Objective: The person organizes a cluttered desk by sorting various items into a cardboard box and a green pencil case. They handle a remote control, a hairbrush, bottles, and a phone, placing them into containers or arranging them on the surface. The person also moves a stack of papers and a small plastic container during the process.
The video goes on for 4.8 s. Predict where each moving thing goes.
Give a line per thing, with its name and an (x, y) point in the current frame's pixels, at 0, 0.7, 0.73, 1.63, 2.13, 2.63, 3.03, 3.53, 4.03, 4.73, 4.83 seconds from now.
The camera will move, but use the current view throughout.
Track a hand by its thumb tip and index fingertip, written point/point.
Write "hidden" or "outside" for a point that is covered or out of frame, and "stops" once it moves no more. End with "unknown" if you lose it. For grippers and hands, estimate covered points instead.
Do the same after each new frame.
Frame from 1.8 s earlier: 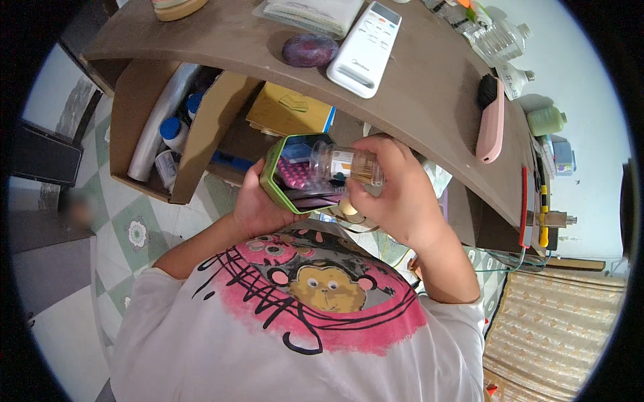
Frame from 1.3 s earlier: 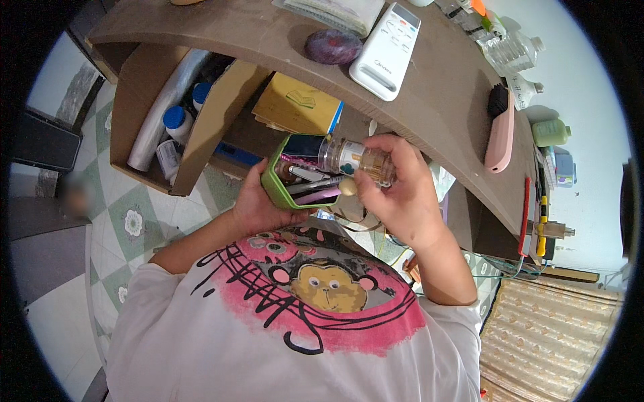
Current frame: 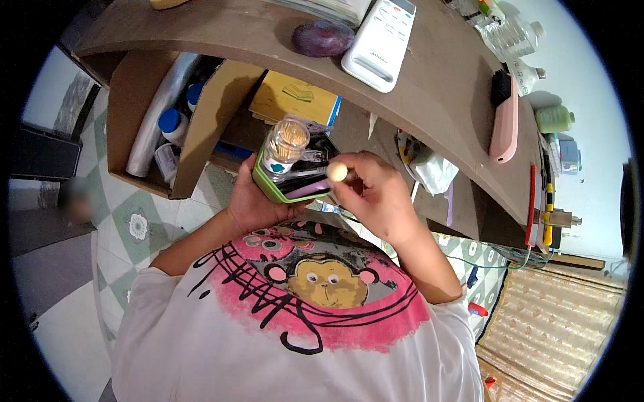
green hexagonal pen holder: (293, 173) (294, 166) (294, 167) (260, 167) (244, 160) (243, 158) (243, 158) (242, 157) (259, 163) (295, 179) (294, 178)
clear toothpick jar: (284, 147) (280, 147) (278, 149) (247, 165) (232, 159) (231, 157) (232, 158) (225, 160) (240, 156) (297, 162) (303, 160)
pink and gray pens: (306, 186) (339, 175) (342, 173) hidden outside outside outside hidden hidden hidden hidden
stick with cream ball top: (335, 173) (315, 168) (313, 165) (278, 149) (260, 141) (260, 138) (259, 139) (259, 139) (281, 139) hidden hidden
left hand: (253, 148)/(303, 156) (262, 146)/(311, 157) (262, 146)/(312, 157) (221, 157)/(268, 155) (205, 153)/(253, 152) (206, 152)/(253, 148) (205, 154)/(253, 149) (199, 152)/(246, 141) (221, 148)/(272, 152) (272, 151)/(313, 163) (273, 150)/(315, 161)
right hand: (332, 187)/(334, 165) (340, 187)/(343, 161) (342, 185)/(347, 158) unknown

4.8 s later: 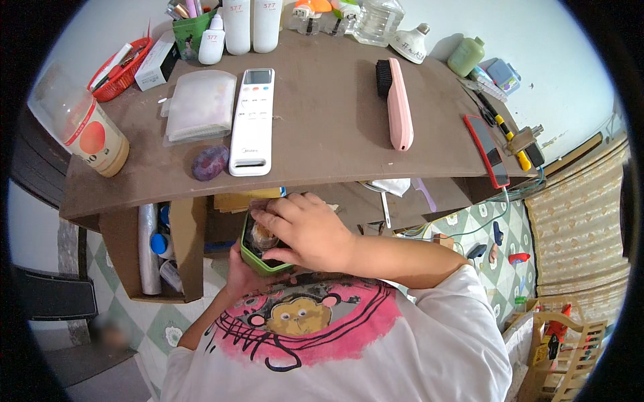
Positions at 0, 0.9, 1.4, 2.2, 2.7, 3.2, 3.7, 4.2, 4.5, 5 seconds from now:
green hexagonal pen holder: (264, 249) (448, 254) (464, 70) (451, 55) stops
clear toothpick jar: (263, 234) (446, 225) (462, 49) hidden hidden hidden hidden hidden hidden hidden
stick with cream ball top: hidden (511, 221) (496, 67) (471, 50) stops
black-handled scissors: (486, 114) (486, 114) (486, 114) (486, 114) (485, 86) (481, 58) (476, 32) (461, 41) stops
glass perfume bottle: (523, 140) (523, 140) (523, 140) (523, 140) (523, 140) (523, 140) (523, 140) (523, 140) (523, 140) (523, 124)
left hand: (241, 235)/(278, 227) (297, 254)/(331, 252) (365, 236)/(388, 204) (382, 167)/(373, 122) (382, 172)/(373, 127) (376, 170)/(374, 126) (375, 168)/(370, 123) (369, 167)/(365, 124) (377, 169)/(369, 125) (379, 168)/(374, 125)
right hand: (270, 254)/(260, 217) (461, 294)/(478, 272) (471, 74)/(475, 75) (475, 100)/(476, 95) (469, 104)/(468, 101) (478, 72)/(475, 65) (464, 50)/(465, 53) (511, 37)/(509, 31) (545, 111)/(553, 114) (517, 114)/(520, 115)

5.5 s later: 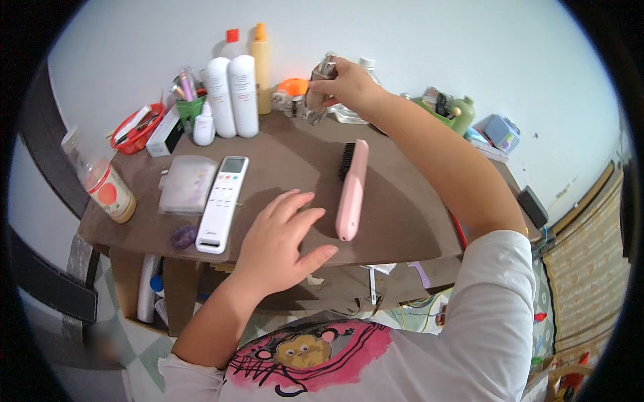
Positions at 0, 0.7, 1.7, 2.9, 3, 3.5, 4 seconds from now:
glass perfume bottle: (319, 90) (271, 104) stops
pink hairbrush: (351, 190) (351, 190) (386, 195) (490, 160) stops
scraper with yellow and black handle: (493, 185) (493, 185) (493, 185) (493, 185) (493, 185) (512, 159) (504, 178)
left hand: (332, 251)/(317, 213) (335, 249)/(324, 215) (320, 257)/(328, 220) (313, 244)/(304, 207) (309, 246)/(303, 207) (312, 249)/(310, 210) (322, 248)/(320, 211)
right hand: (310, 86)/(318, 79) (286, 88)/(297, 66) (369, 194)/(381, 174) (496, 158)/(498, 154) (482, 164)/(486, 159) (508, 163)/(508, 155) (501, 180)/(497, 160)

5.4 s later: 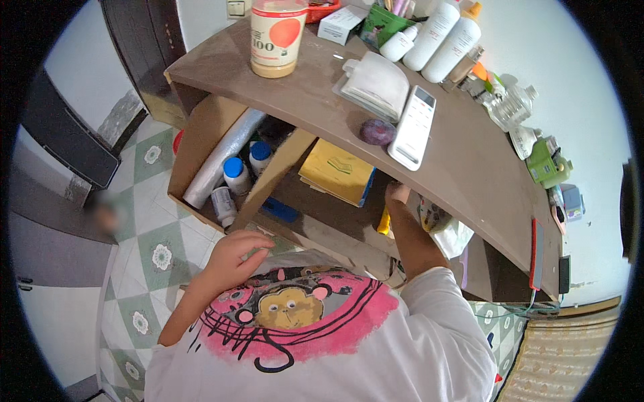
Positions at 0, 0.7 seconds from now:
left hand: (264, 253)/(269, 245) (293, 240)/(297, 236)
right hand: (391, 182)/(399, 173) (393, 236)/(388, 237)

